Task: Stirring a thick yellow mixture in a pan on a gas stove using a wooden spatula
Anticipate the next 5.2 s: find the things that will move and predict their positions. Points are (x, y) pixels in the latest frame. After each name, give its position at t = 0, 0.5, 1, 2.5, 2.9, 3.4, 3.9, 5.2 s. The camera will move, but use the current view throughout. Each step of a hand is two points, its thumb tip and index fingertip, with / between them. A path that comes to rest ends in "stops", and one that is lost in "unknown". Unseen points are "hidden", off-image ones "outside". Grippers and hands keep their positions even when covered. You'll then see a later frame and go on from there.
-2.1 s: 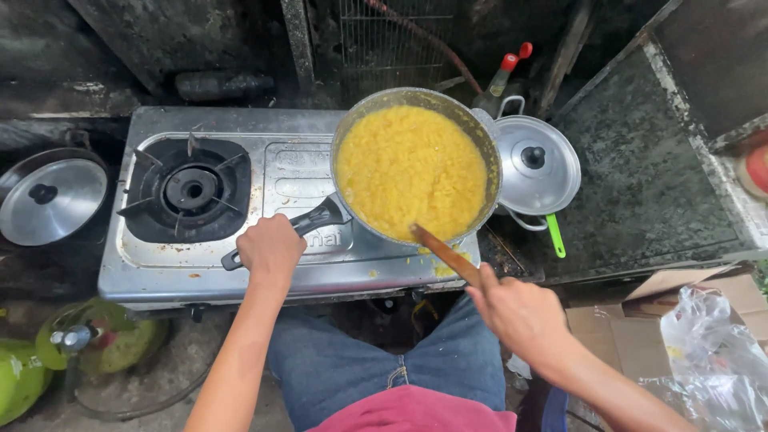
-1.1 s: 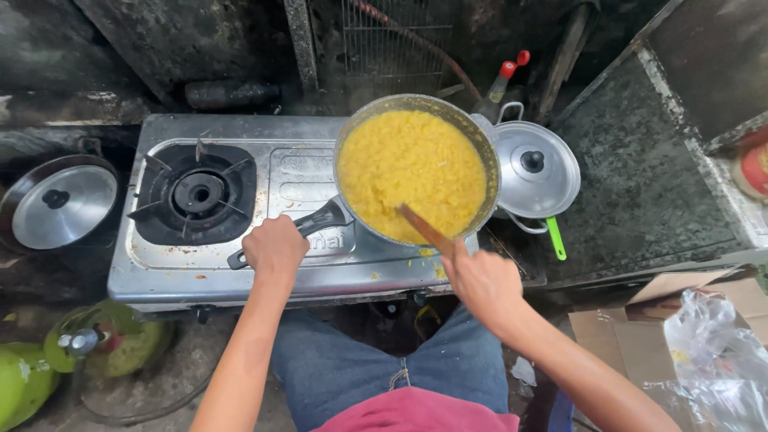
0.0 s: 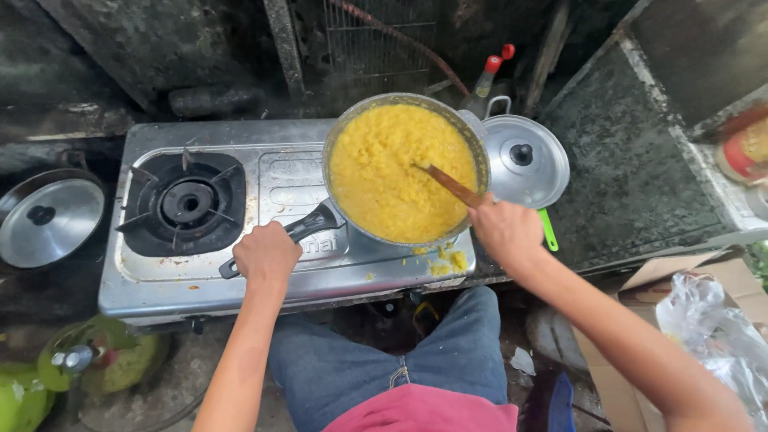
wooden spatula: (456, 187) (449, 249) (457, 234) (521, 137) (521, 204) (465, 239) (438, 232) (472, 191)
right hand: (474, 211)/(493, 199) (471, 279)/(484, 267) (516, 262)/(507, 259) (587, 139)/(612, 143) (582, 216)/(610, 232) (497, 251)/(500, 281) (467, 250)/(456, 274) (506, 218)/(509, 239)

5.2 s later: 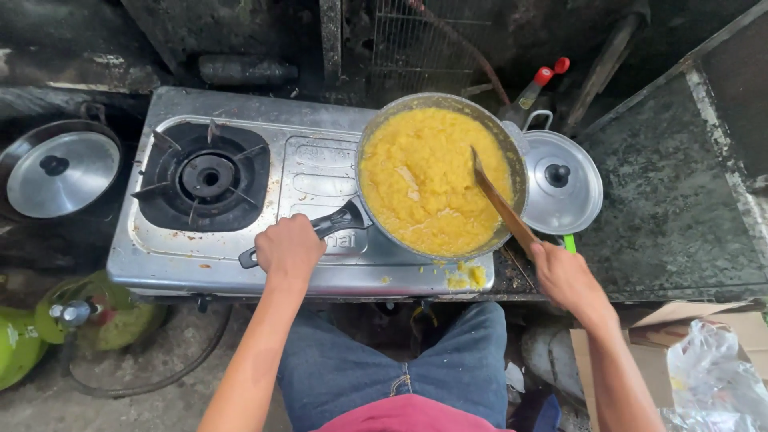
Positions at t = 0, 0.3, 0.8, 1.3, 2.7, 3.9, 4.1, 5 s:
wooden spatula: (504, 209) (497, 211) (539, 214) (508, 211) (482, 230) (476, 218) (550, 200) (472, 228)
right hand: (537, 243)/(535, 264) (520, 238)/(517, 260) (586, 286)/(604, 295) (535, 239)/(537, 262) (511, 272)/(512, 297) (520, 289)/(530, 294) (587, 254)/(609, 268) (510, 277)/(516, 299)

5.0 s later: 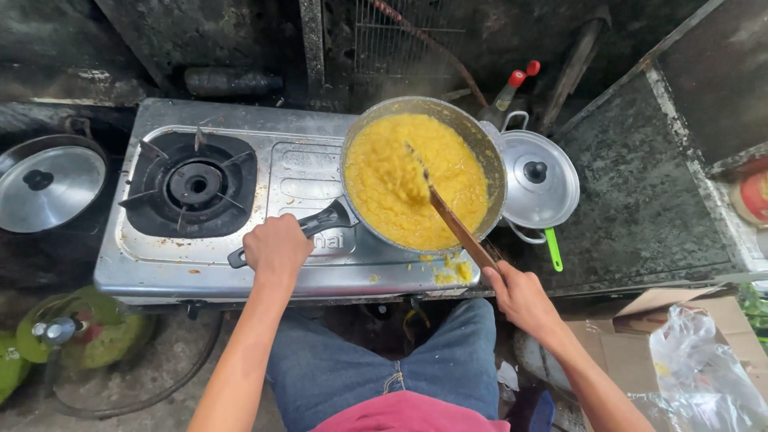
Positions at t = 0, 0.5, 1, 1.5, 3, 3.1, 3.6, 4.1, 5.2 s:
wooden spatula: (454, 222) (511, 203) (465, 224) (509, 238) (485, 256) (493, 263) (420, 246) (418, 272) (442, 268)
right hand: (491, 267)/(498, 289) (553, 229)/(563, 246) (492, 257)/(491, 281) (582, 270)/(597, 294) (537, 298)/(519, 272) (545, 301)/(523, 272) (434, 270)/(430, 254) (427, 300)/(417, 321) (462, 317)/(465, 283)

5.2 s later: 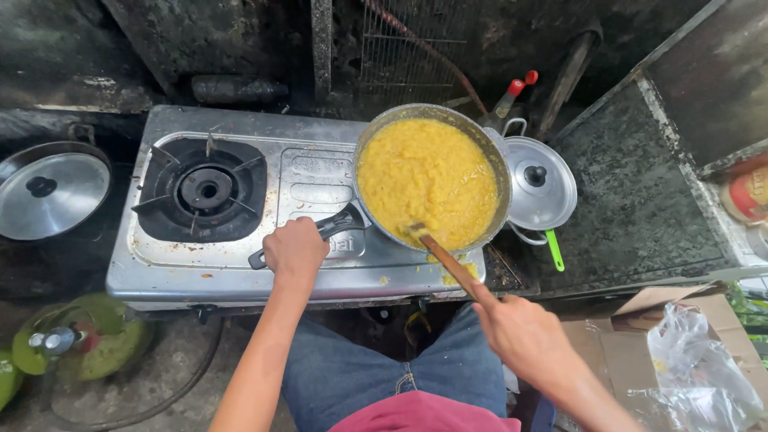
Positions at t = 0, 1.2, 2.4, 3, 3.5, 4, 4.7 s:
wooden spatula: (454, 266) (490, 275) (466, 251) (425, 247) (433, 230) (463, 273) (422, 221)
right hand: (474, 313)/(476, 281) (532, 337)/(537, 302) (505, 316)/(498, 286) (431, 293)/(431, 260) (459, 295)/(457, 272) (515, 349)/(509, 315) (445, 288)/(450, 267)

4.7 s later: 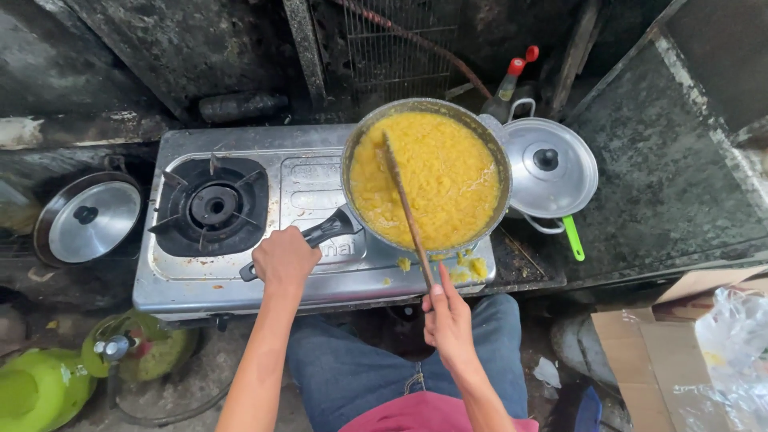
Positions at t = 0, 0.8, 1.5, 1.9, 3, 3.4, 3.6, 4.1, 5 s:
wooden spatula: (410, 220) (490, 204) (495, 207) (509, 208) (537, 193) (505, 215) (487, 226) (469, 201) (525, 220)
right hand: (437, 287)/(445, 264) (527, 235)/(572, 247) (516, 226)/(550, 226) (547, 226)/(589, 231) (590, 219)/(639, 214) (534, 235)/(566, 237) (509, 251)/(523, 241) (507, 241)/(505, 264) (564, 245)/(586, 225)

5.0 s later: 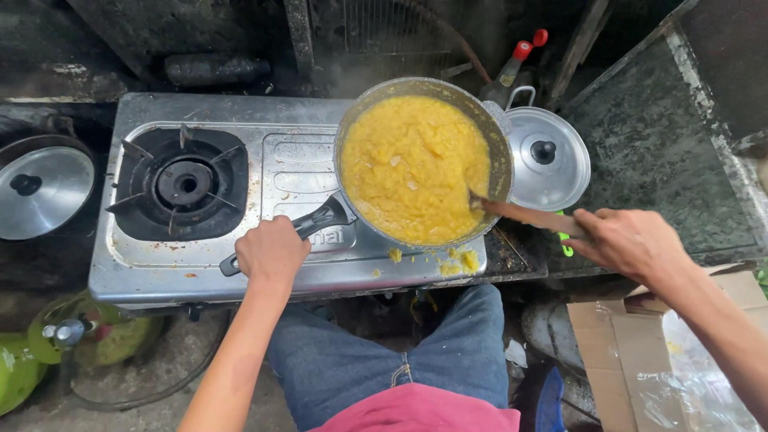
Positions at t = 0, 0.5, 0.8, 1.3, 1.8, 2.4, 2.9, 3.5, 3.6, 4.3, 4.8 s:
wooden spatula: (526, 215) (476, 225) (461, 207) (492, 208) (537, 177) (500, 180) (554, 176) (473, 196) (471, 205) (566, 189) (519, 176)
left hand: (305, 241)/(284, 243) (311, 235)/(284, 242) (313, 235)/(285, 244) (305, 238)/(282, 244) (305, 243)/(283, 244) (302, 241)/(285, 243) (298, 242)/(284, 245) (304, 234)/(287, 244) (301, 233)/(286, 243) (286, 240)/(288, 246) (287, 238)/(289, 244)
right hand: (565, 243)/(587, 223) (506, 259)/(508, 240) (512, 248)/(507, 252) (543, 248)/(557, 273) (573, 211)/(606, 181) (551, 207)/(555, 192) (629, 209)/(643, 179) (530, 210)/(517, 197) (532, 221)/(517, 202) (665, 216)/(667, 211) (576, 195)/(577, 195)

